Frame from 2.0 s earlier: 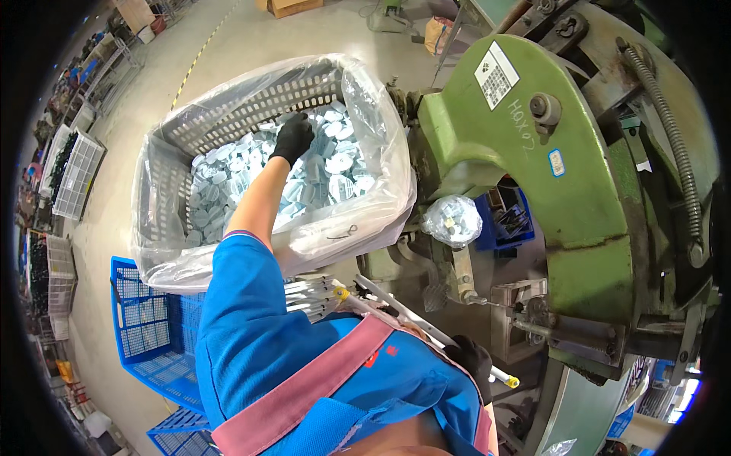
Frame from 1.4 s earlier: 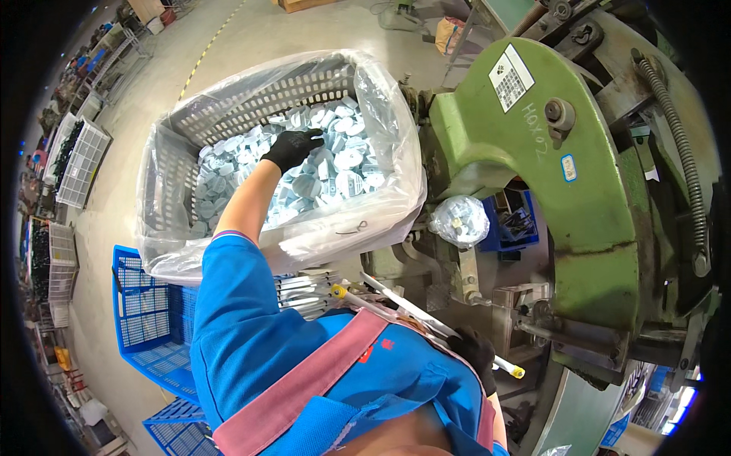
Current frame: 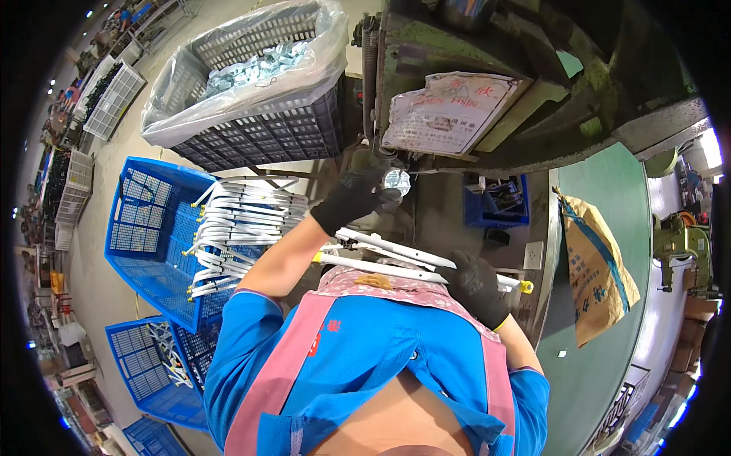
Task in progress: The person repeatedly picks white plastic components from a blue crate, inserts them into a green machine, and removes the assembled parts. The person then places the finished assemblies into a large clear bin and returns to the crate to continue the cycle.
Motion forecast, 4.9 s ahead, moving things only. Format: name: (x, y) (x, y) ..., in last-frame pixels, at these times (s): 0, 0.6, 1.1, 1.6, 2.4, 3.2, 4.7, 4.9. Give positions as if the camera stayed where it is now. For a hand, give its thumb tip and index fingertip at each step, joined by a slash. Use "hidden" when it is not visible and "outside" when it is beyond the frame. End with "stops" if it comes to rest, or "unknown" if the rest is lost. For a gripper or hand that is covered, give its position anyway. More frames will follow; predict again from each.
white folding tube frame with yellow end caps: (400, 260) (382, 207) (382, 195) (384, 210) (382, 198) (387, 199) (392, 198) (396, 196)
pale blue round plastic hinge cap: hidden hidden hidden hidden hidden hidden (388, 272) (380, 206)
left hand: (395, 195)/(391, 172) (317, 198)/(313, 199) (326, 184)/(322, 180) (325, 187)/(319, 186) (314, 188)/(314, 190) (315, 186)/(317, 188) (384, 285)/(398, 256) (391, 223)/(380, 184)
right hand: (444, 279)/(442, 273) (439, 216)/(431, 200) (449, 203)/(439, 192) (444, 222)/(435, 213) (427, 196)/(418, 178) (427, 215)/(421, 184) (421, 208)/(435, 182) (423, 207)/(436, 178)

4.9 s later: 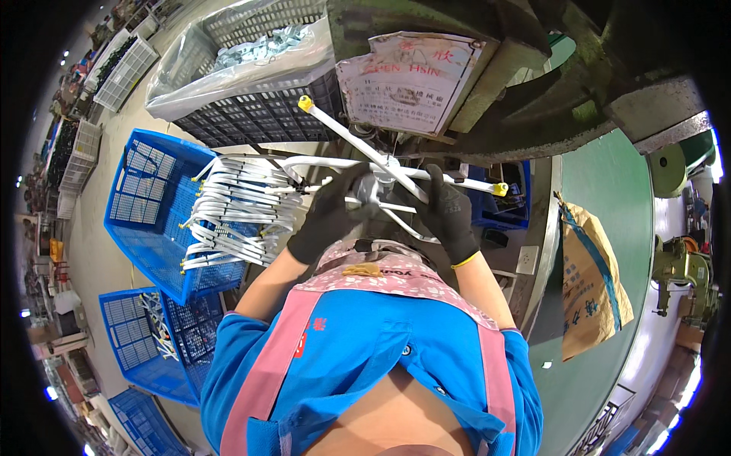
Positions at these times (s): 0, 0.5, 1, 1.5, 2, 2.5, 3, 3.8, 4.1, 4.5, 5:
white folding tube frame with yellow end caps: (386, 182) (393, 183) (388, 184) (385, 182) (388, 184) (381, 204) (379, 227) (297, 189) (336, 202) (348, 199) (341, 194)
pale blue round plastic hinge cap: (367, 190) (391, 167) (400, 179) (402, 176) (404, 176) (393, 206) hidden hidden hidden hidden hidden
left hand: (376, 209)/(368, 168) (387, 182)/(387, 148) (340, 169)/(351, 149) (343, 166)/(357, 147) (345, 163)/(356, 146) (357, 217)/(378, 181) (350, 219)/(350, 207) (206, 149)/(206, 149) (251, 60)/(252, 54) (294, 69)/(291, 64) (306, 74)/(305, 67)
right hand: (413, 197)/(428, 167) (426, 201)/(434, 170) (434, 199)/(442, 190) (427, 190)/(433, 187) (438, 197)/(444, 186) (403, 218)/(413, 209) (430, 272)/(431, 263) (385, 232)/(386, 224) (379, 227)/(382, 219) (380, 245)/(384, 232) (368, 238)/(372, 225)

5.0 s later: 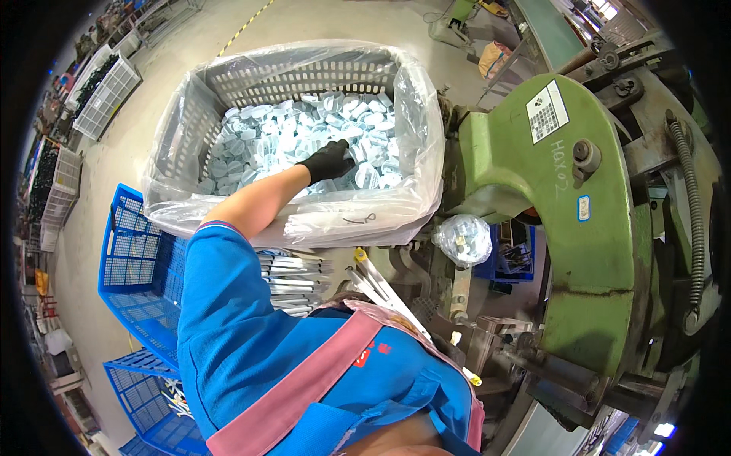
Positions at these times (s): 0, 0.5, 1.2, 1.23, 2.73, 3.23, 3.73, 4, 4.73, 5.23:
white folding tube frame with yellow end caps: (397, 306) (397, 307) (411, 304) (413, 304) (463, 342) (460, 326) (456, 327) (456, 324) (457, 327) (445, 309)
pale blue round plastic hinge piece: hidden hidden hidden hidden hidden hidden hidden (453, 337) (450, 340) (435, 321)
left hand: (350, 163)/(344, 149) (358, 132)/(354, 128) (434, 357)/(451, 342) (433, 357)/(446, 337) (456, 328)/(457, 316) (406, 335)/(403, 325) (411, 336)/(409, 331) (410, 333)/(407, 328) (416, 342)/(418, 325) (426, 359)/(425, 344)
right hand: (430, 349)/(431, 336) (429, 347)/(432, 335) (454, 338)/(453, 326) (456, 337)/(455, 325) (492, 346)/(489, 331) (488, 321)/(485, 308) (489, 315)/(487, 303) (488, 312)/(488, 299) (508, 310)/(493, 288) (490, 318)/(489, 301)

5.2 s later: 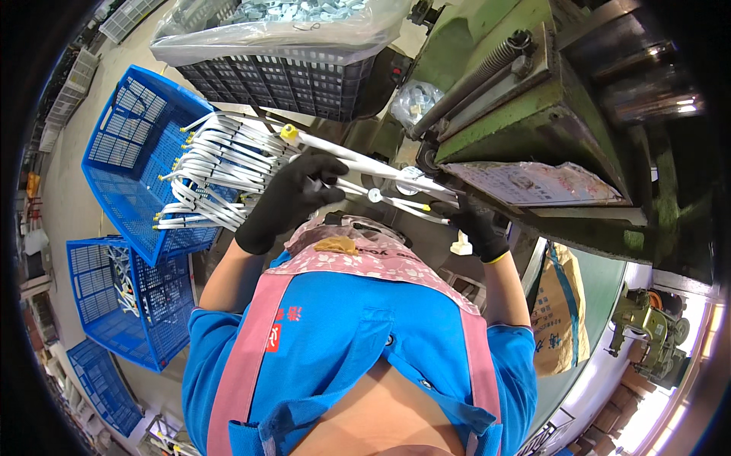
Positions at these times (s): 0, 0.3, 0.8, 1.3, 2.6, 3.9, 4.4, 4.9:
white folding tube frame with yellow end caps: (388, 182) (387, 178) (386, 179) (393, 178) (400, 188) (398, 183) (335, 233) (271, 331)
pale blue round plastic hinge piece: (375, 195) (376, 195) (377, 202) (382, 204) hidden (379, 204) (335, 245) (252, 327)
pale blue round plastic hinge piece: (409, 182) (409, 182) (409, 182) (409, 182) (412, 198) (405, 183) hidden hidden
pale blue round plastic hinge cap: hidden (344, 236) (339, 224) (363, 191) (417, 190) (411, 176) (343, 222) (273, 331)
left hand: (340, 197)/(342, 175) (354, 222)/(365, 222) (335, 202)/(360, 211) (377, 206)/(379, 170) (401, 196)/(419, 179) (359, 124)/(366, 119) (268, 201)/(278, 187) (236, 378)/(227, 371)
right hand: (439, 208)/(441, 191) (433, 204)/(442, 187) (431, 207)/(445, 186) (425, 209)/(440, 188) (422, 209)/(444, 204) (434, 207)/(447, 200) (372, 249)/(383, 233) (320, 331)/(314, 316)

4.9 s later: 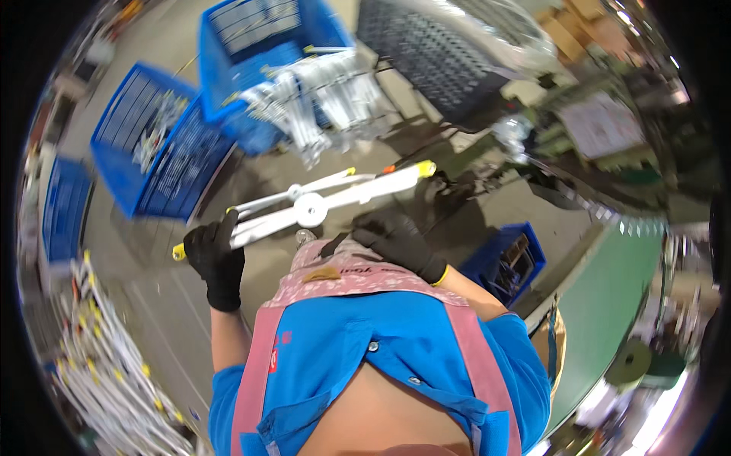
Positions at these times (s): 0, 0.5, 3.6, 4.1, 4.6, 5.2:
white folding tube frame with yellow end caps: (308, 207) (209, 230) hidden hidden outside outside
pale blue round plastic hinge cap: (310, 210) (200, 240) hidden hidden hidden hidden
left hand: (231, 230)/(233, 213) (211, 289)/(195, 280) outside outside outside (139, 440)/(137, 442)
right hand: (358, 234)/(358, 220) (195, 211)/(188, 197) unknown

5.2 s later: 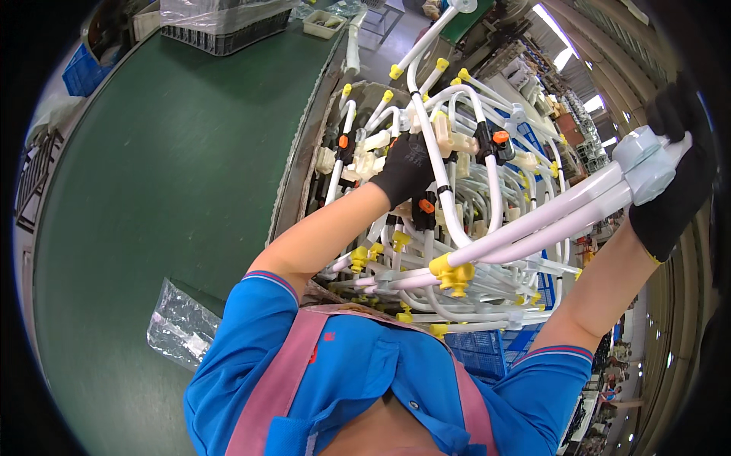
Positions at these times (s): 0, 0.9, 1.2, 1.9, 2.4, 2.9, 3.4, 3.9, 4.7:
white folding tube frame with yellow end caps: (491, 188) (471, 170) (460, 171) (432, 169) (404, 158) (379, 156) (374, 175) (346, 184) (345, 211)
pale blue round plastic hinge piece: (464, 3) (470, 11) (468, 28) (436, 23) (406, 21) (374, 54) hidden hidden hidden
pale blue round plastic hinge piece: (634, 154) (592, 96) (578, 94) (585, 99) (490, 118) (380, 121) (372, 137) hidden hidden
pale blue round plastic hinge cap: (653, 169) (615, 115) (603, 113) (619, 113) (518, 132) (393, 139) (379, 156) (339, 199) (342, 230)
left hand: (435, 171)/(434, 158) (412, 128)/(409, 101) (395, 141)/(402, 112) (378, 148)/(378, 133) (361, 137)/(363, 115) (370, 135)/(368, 118) (317, 191)/(340, 158) (338, 225)/(331, 219) (332, 256)/(331, 232)
right hand: (686, 117)/(672, 85) (658, 64)/(650, 37) (645, 54)/(634, 29) (648, 52)/(618, 6) (575, 31)/outside (381, 74)/(361, 45) (397, 68)/(403, 47) (365, 143)/(370, 124) (389, 196)/(393, 155)

